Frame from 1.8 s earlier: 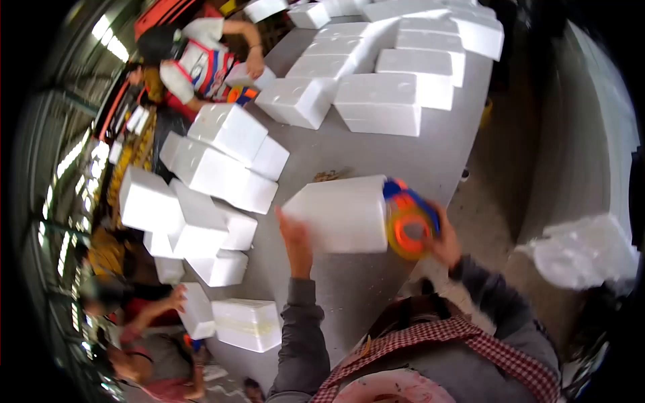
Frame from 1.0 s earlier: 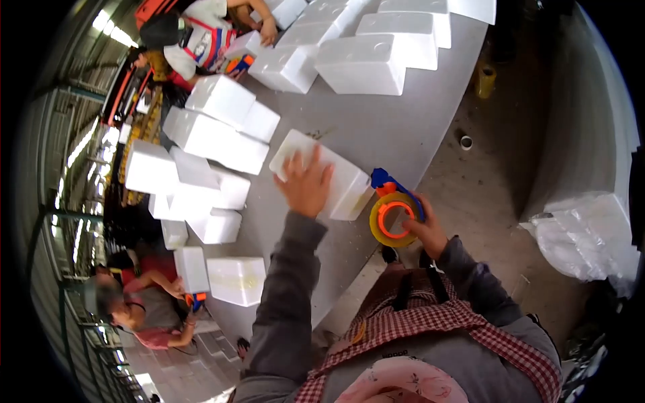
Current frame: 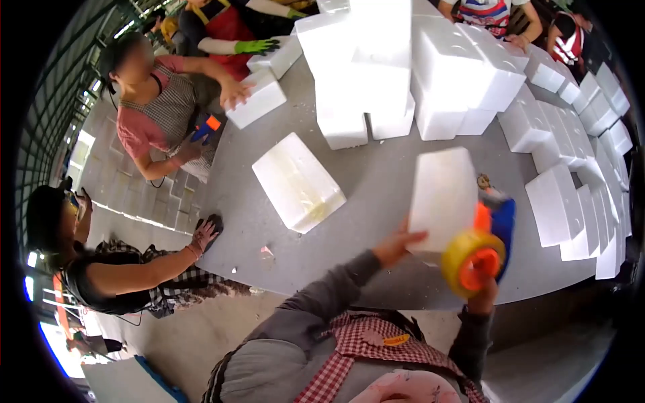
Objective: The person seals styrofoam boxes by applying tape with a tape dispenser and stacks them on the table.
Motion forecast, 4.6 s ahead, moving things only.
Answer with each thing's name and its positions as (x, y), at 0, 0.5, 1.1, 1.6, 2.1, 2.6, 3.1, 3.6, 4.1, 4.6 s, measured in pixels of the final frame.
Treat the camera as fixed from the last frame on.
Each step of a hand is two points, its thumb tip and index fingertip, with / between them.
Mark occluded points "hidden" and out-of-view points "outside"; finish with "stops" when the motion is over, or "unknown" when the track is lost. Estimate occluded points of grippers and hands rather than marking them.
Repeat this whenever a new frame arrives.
blue and orange tape dispenser: (482, 247) (425, 205) (464, 229) (567, 253) (522, 267) (524, 262) (500, 257) (513, 250) (488, 243) (473, 293)
white styrofoam box: (443, 204) (367, 191) (308, 196) stops
white styrofoam box: (298, 182) (292, 184) (225, 194) (225, 194) (225, 194) hidden hidden hidden hidden hidden
white styrofoam box: (554, 205) (554, 205) (554, 205) (555, 206) (454, 235) (454, 235) (465, 238) (487, 209) (469, 212) (457, 237)
left hand: (425, 233)/(419, 207) (303, 233)/(313, 194) (355, 177)/(349, 146) (544, 178)/(532, 172) (471, 215)/(448, 203) (434, 170)/(436, 174) (449, 251)/(462, 214) (482, 208)/(502, 188) (460, 232)/(465, 207) (476, 250)/(486, 232)
right hand: (483, 272)/(482, 245) (420, 222)/(416, 212) (472, 255)/(468, 225) (563, 267)/(563, 252) (527, 283)/(530, 252) (533, 291)/(546, 262) (514, 288)/(514, 257) (519, 260)/(528, 243) (493, 251)/(503, 238) (470, 312)/(485, 296)

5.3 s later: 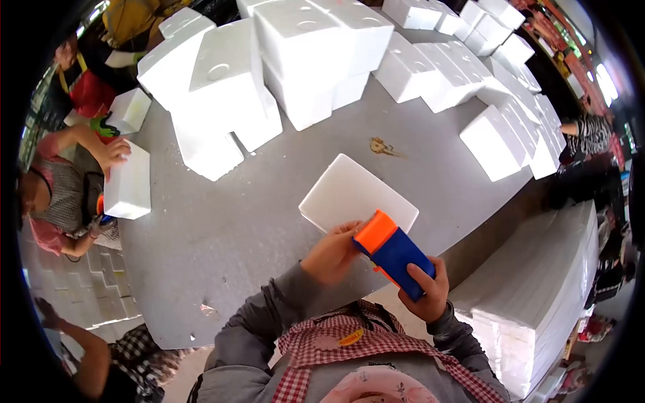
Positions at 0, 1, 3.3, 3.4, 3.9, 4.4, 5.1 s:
blue and orange tape dispenser: (393, 254) (438, 216) (527, 177) (524, 178) (430, 253) (381, 264) (434, 281)
white styrofoam box: (358, 199) (411, 179) (336, 213) (336, 213) (336, 213) hidden hidden
white styrofoam box: (494, 143) (494, 143) (499, 143) (497, 146) (352, 239) (326, 247) (360, 241)
left hand: (363, 220)/(373, 226) (370, 156)/(362, 131) (488, 117)/(468, 112) (482, 121)/(466, 122) (308, 240)/(305, 231) (328, 234)/(339, 238) (302, 242)/(306, 211)
right hand: (404, 290)/(407, 267) (442, 230)/(451, 208) (521, 184)/(520, 177) (522, 189)/(517, 179) (447, 260)/(427, 244) (415, 290)/(407, 263) (442, 298)/(444, 279)

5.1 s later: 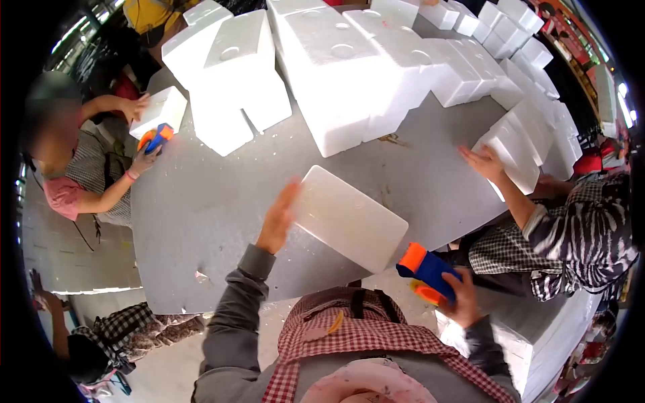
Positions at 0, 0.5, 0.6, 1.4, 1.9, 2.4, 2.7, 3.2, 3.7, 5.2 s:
blue and orange tape dispenser: (428, 274) (426, 232) (395, 274) (407, 294) (400, 309) (363, 248) (416, 256) (420, 234) (401, 298) (472, 241)
white styrofoam box: (351, 219) (379, 188) (377, 194) (367, 241) (363, 242) (349, 234) (363, 235) (370, 203) (381, 219) (177, 243)
left hand: (293, 213)/(302, 187) (363, 169)/(352, 145) (358, 178)/(342, 159) (377, 234)/(383, 211) (356, 273)/(367, 273) (300, 209)/(297, 207) (326, 230)/(323, 203) (342, 191)/(330, 162) (377, 238)/(370, 211) (395, 154)/(386, 146)
right hand: (436, 294)/(439, 272) (426, 252)/(436, 234) (404, 275)/(420, 257) (405, 314)/(417, 292) (407, 332)/(411, 318) (390, 274)/(371, 244) (440, 286)/(429, 260) (419, 261)/(433, 236) (403, 309)/(413, 283) (470, 270)/(460, 237)

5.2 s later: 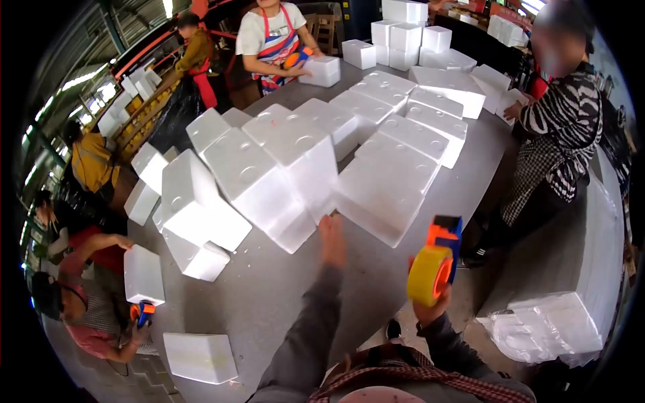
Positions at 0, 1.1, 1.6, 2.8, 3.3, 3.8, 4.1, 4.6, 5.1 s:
blue and orange tape dispenser: (435, 261) (354, 331) (310, 380) (344, 353) (348, 373) (310, 401) (318, 369) (290, 335) (380, 331)
white styrofoam box: (381, 199) (381, 199) (333, 318) (323, 289) (307, 318) (300, 331) (280, 323) (280, 323) (310, 316)
left hand: (333, 224)/(326, 219) (283, 341)/(293, 335) (259, 309)/(260, 308) (318, 292)/(317, 272) (312, 333)/(297, 313) (313, 336)/(307, 316) (281, 343)/(296, 345) (269, 287)/(272, 281) (277, 311)/(268, 291)
right hand: (445, 288)/(425, 263) (382, 346)/(375, 315) (342, 400)/(312, 380) (348, 365)/(366, 350) (356, 384)/(369, 365) outside/(320, 388) (335, 392)/(321, 381) (315, 361)/(293, 337) (390, 345)/(398, 322)

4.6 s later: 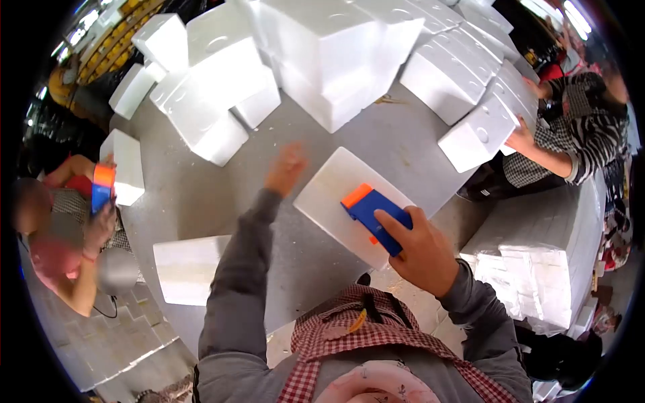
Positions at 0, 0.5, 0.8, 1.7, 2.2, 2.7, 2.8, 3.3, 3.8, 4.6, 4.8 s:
blue and orange tape dispenser: (377, 219) (437, 228) (410, 259) (380, 301) (336, 184) (503, 156) (495, 175) (483, 177) (450, 159) (448, 146) (452, 154)
white styrofoam box: (353, 205) (380, 201) (380, 189) (362, 214) (247, 202) (208, 190) stops
white styrofoam box: (478, 133) (478, 133) (478, 133) (478, 133) (478, 133) (486, 130) (472, 144) (428, 178) (396, 172) (406, 137) (410, 140)
left hand: (307, 171)/(309, 164) (347, 190)/(336, 164) (374, 193)/(354, 168) (383, 228)/(365, 195) (223, 185)/(196, 184) (471, 133)/(454, 125) (443, 145)/(433, 138) (425, 163)/(428, 169) (334, 189)/(334, 191) (369, 126)/(347, 114) (380, 126)/(362, 117)
right hand: (404, 253)/(386, 219) (443, 246)/(454, 221) (415, 266)/(429, 245) (406, 312)/(401, 291) (363, 200)/(341, 192) (509, 175)/(497, 159) (499, 194)/(485, 174) (499, 204)/(503, 164) (484, 165)/(462, 144) (461, 159)/(454, 137) (464, 163)/(457, 141)

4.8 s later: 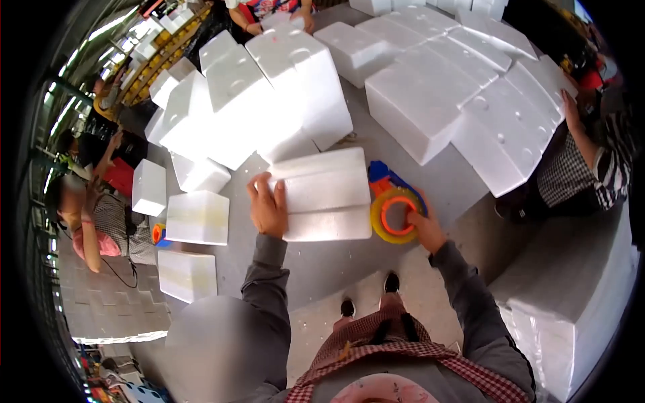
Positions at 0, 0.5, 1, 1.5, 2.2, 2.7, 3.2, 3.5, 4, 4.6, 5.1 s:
blue and orange tape dispenser: (395, 205) (375, 232) (342, 239) (351, 292) (281, 300) (272, 266) (375, 244) (356, 270) (365, 312) (390, 318) (328, 239)
white styrofoam box: (319, 195) (304, 237) (280, 242) (285, 266) (264, 248) (264, 248) (297, 230) (321, 225) (311, 258) (307, 247) (307, 247)
left hand: (280, 185)/(268, 176) (285, 215)/(277, 198) (284, 260)/(273, 237) (308, 269)/(300, 246) (247, 269)/(262, 272) (254, 233)/(255, 219) (262, 222)/(253, 200) (289, 224)/(290, 206) (324, 261)/(311, 239) (268, 255)/(248, 238) (194, 207)/(183, 200)
right hand: (411, 217)/(408, 189) (389, 242)/(391, 218) (350, 255)/(367, 234) (355, 313)/(370, 290) (307, 325)/(285, 306) (299, 293)/(276, 263) (385, 263)/(397, 234) (357, 272)/(379, 253) (368, 331)/(381, 304) (400, 334)/(387, 305) (336, 264)/(334, 245)

